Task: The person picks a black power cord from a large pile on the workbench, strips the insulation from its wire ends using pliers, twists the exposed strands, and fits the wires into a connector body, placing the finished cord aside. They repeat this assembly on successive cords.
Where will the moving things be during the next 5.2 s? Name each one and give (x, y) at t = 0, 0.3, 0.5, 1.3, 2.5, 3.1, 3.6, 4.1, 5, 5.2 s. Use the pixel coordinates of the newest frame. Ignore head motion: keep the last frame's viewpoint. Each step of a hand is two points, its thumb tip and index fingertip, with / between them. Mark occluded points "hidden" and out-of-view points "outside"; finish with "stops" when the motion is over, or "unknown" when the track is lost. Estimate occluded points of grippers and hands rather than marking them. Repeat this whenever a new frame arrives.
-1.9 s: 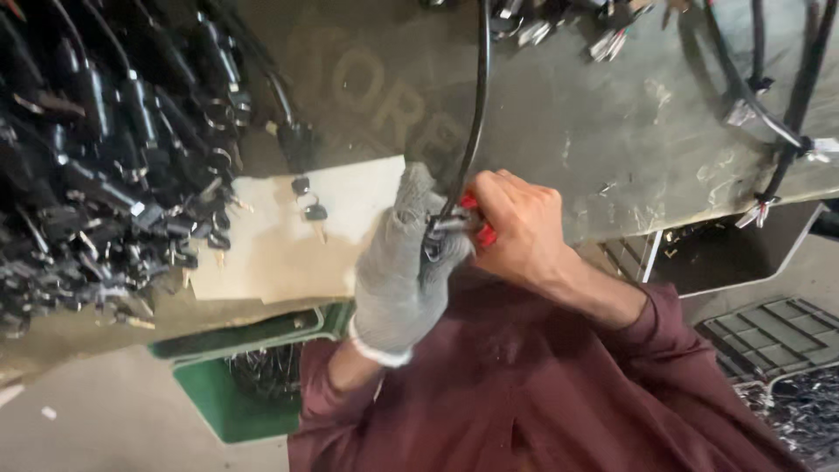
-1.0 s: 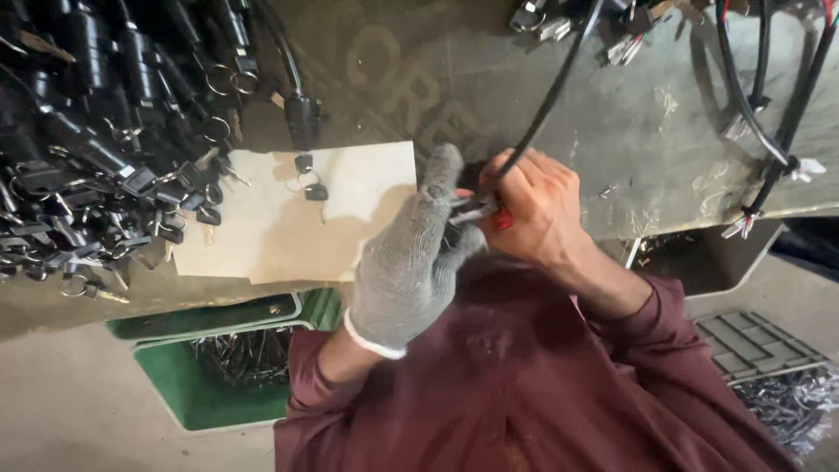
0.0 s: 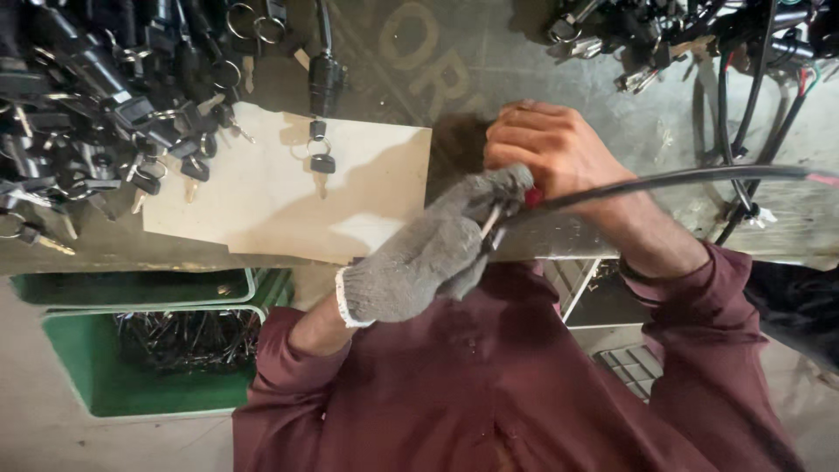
red and yellow needle-nose pliers: (527, 197) (490, 127) (497, 127) stops
black cord with key switch: hidden hidden hidden (623, 117) (625, 286) (375, 126) (318, 210) (337, 184) (347, 217) (366, 232)
left hand: (464, 241)/(498, 189) (107, 194)/outside (176, 114)/(20, 32) (533, 208)/(541, 166) (553, 321)/(576, 298) (427, 164)/(429, 128) (437, 213)/(404, 194) (449, 212)/(431, 182) (465, 264)/(483, 228) (463, 261)/(471, 240)
right hand: (503, 200)/(499, 159) (484, 166)/(510, 87) unknown

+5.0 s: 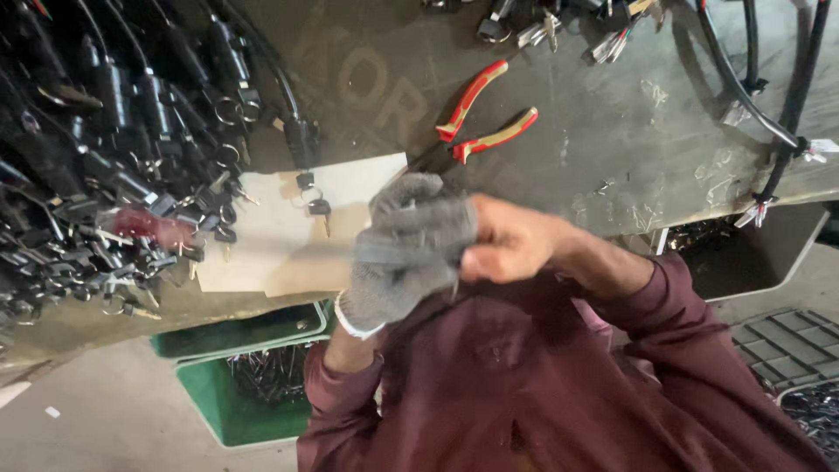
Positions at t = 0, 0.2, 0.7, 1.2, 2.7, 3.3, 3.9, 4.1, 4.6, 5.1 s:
red and yellow needle-nose pliers: (459, 138) (459, 138) (459, 138) (529, 139) (478, 206) (485, 214) (483, 213) (487, 218) (478, 222) (462, 206)
black cord with key switch: (343, 249) (361, 260) (350, 132) (451, 144) (437, 144) (505, 168) (472, 164) (481, 158) (488, 157) (471, 140)
left hand: (456, 272)/(463, 234) (451, 270)/(454, 249) (389, 208)/(406, 173) (411, 242)/(432, 205) (439, 238)/(384, 177) (458, 265)/(430, 196) (460, 244)/(408, 202) (446, 238)/(408, 205) (425, 234)/(407, 209) (436, 233)/(393, 180)
right hand: (458, 258)/(456, 261) (456, 275)/(451, 279) (432, 265)/(438, 159) (507, 179)/(494, 158) (457, 205)/(477, 185) (460, 204)/(492, 194) (479, 222)/(489, 183) (478, 222)/(500, 197) (463, 234)/(478, 207) (450, 208)/(460, 188)

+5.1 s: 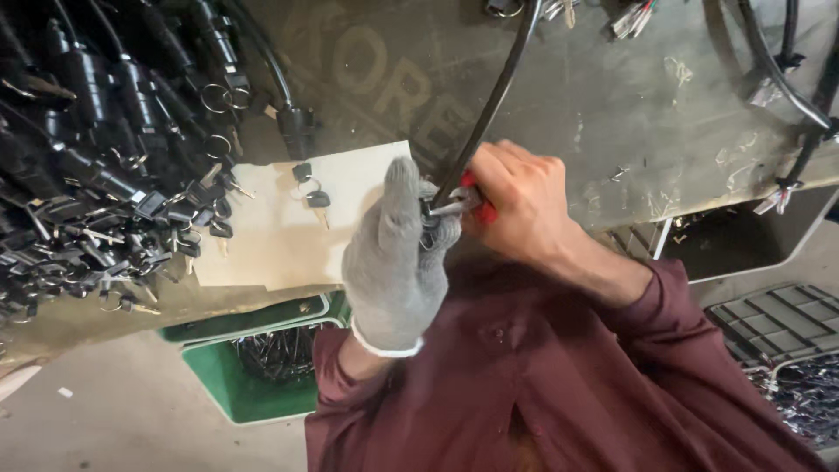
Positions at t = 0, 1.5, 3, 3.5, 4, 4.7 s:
red and yellow needle-nose pliers: (472, 199) (502, 131) stops
black cord with key switch: hidden hidden (550, 262) (383, 130) (349, 269) (344, 245)
left hand: (442, 224)/(397, 171) (502, 214)/(474, 142) (509, 284)/(529, 264) (372, 186)/(421, 186) (433, 247)/(405, 226) (462, 220)/(449, 203)

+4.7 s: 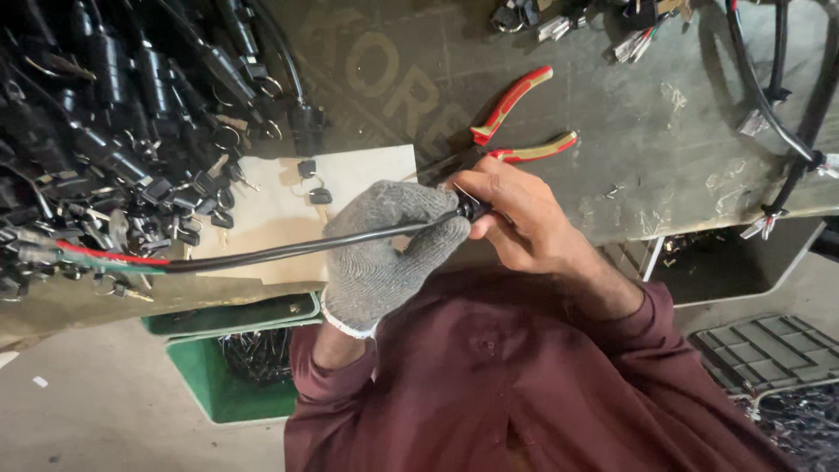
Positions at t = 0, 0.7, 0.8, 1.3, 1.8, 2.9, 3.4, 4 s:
red and yellow needle-nose pliers: (494, 142) (494, 142) (494, 142) (494, 142) (498, 146) (466, 209) (482, 211) (457, 205)
black cord with key switch: (343, 241) (359, 147) (356, 153) (384, 116) (416, 119) (454, 152) (470, 139) (541, 181)
left hand: (459, 224)/(448, 206) (477, 229)/(477, 180) (474, 246)/(476, 195) (451, 205)/(456, 179) (411, 209)/(423, 194) (455, 249)/(410, 182) (432, 220)/(403, 192) (468, 295)/(469, 215)
right hand: (464, 227)/(456, 184) (462, 213)/(459, 216) (459, 230)/(452, 229) (453, 204)/(451, 209) (490, 172)/(507, 106) (461, 217)/(465, 179) (480, 215)/(492, 193) (428, 222)/(469, 203)

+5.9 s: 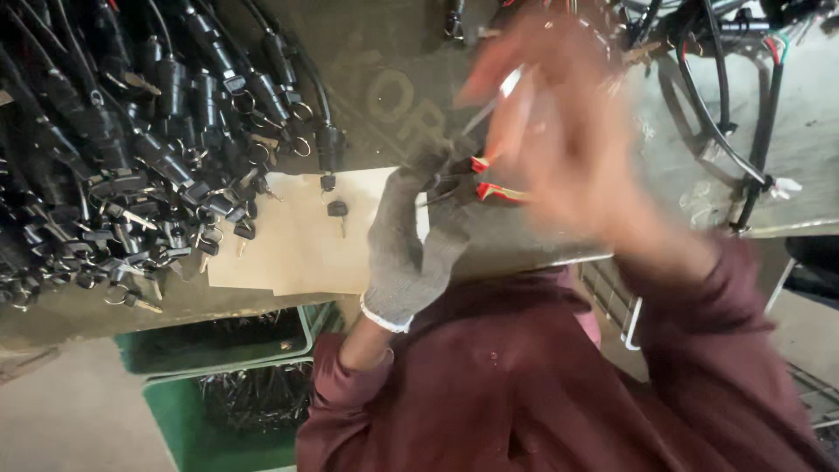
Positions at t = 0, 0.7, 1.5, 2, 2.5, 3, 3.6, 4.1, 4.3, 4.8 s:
red and yellow needle-nose pliers: (485, 180) (485, 180) (485, 180) (485, 180) (485, 180) (485, 180) (485, 180) (485, 180) (489, 178) (474, 210)
black cord with key switch: hidden (427, 345) (602, 331) (410, 188) (350, 239) (387, 137) (371, 255) (363, 152) (352, 137) (501, 171)
left hand: (450, 221)/(434, 180) (432, 221)/(438, 200) (568, 357)/(573, 323) (417, 228)/(437, 211) (450, 234)/(429, 212) (462, 219)/(443, 190) (469, 278)/(471, 249) (404, 211)/(416, 179) (412, 212)/(415, 189) (430, 238)/(437, 194)

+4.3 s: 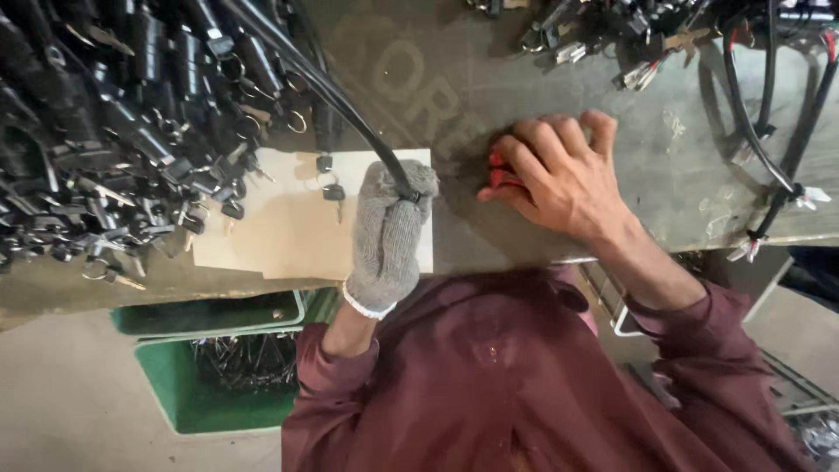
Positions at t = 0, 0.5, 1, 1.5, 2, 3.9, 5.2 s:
red and yellow needle-nose pliers: (501, 169) (483, 206) (479, 209) (490, 220) (495, 224) (493, 147) (493, 147)
black cord with key switch: (351, 115) (517, 167) (467, 158) (494, 160) (513, 160) hidden hidden
left hand: (414, 205)/(419, 178) (434, 242)/(443, 185) (457, 242)/(417, 181) (463, 242)/(421, 189) (445, 234)/(425, 198) (442, 219)/(414, 163) (422, 271)/(444, 246)
right hand: (483, 198)/(507, 133) (457, 212)/(487, 186) (470, 220)/(476, 180) (483, 230)/(499, 198) (492, 230)/(502, 201) unknown

